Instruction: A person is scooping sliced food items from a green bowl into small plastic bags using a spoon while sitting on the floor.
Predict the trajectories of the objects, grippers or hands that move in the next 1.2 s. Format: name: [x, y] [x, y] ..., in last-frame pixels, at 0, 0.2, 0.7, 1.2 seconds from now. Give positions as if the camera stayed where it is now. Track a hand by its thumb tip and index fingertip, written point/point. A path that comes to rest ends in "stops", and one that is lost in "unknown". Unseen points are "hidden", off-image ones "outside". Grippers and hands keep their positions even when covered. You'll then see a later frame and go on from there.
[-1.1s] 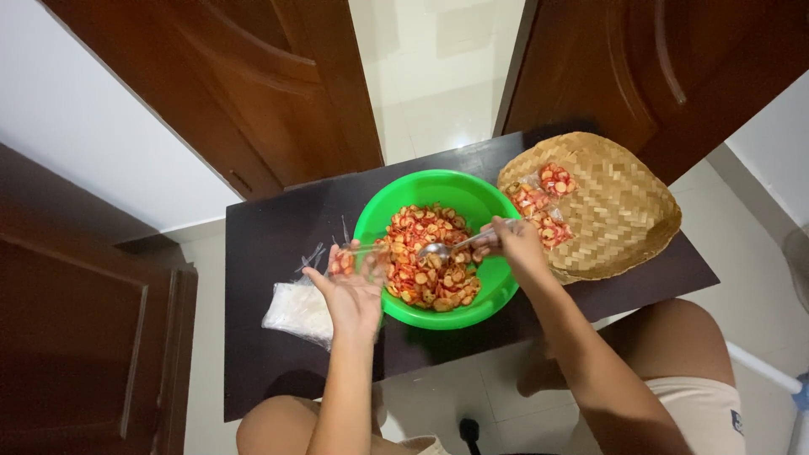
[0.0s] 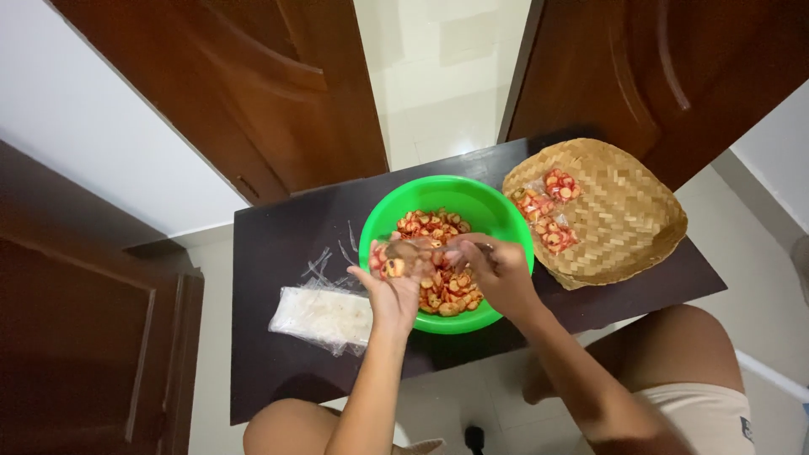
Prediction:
metal spoon: [447, 250] [454, 246] [495, 230] [472, 260]
small clear plastic bag with food slices: [398, 259] [391, 254] [367, 252] [358, 253]
left hand: [344, 264]/[374, 239] [344, 264]/[379, 239] [320, 267]/[356, 243] [313, 268]/[352, 242]
right hand: [462, 245]/[450, 244] [468, 248]/[454, 245] [540, 205]/[516, 226] [488, 262]/[476, 260]

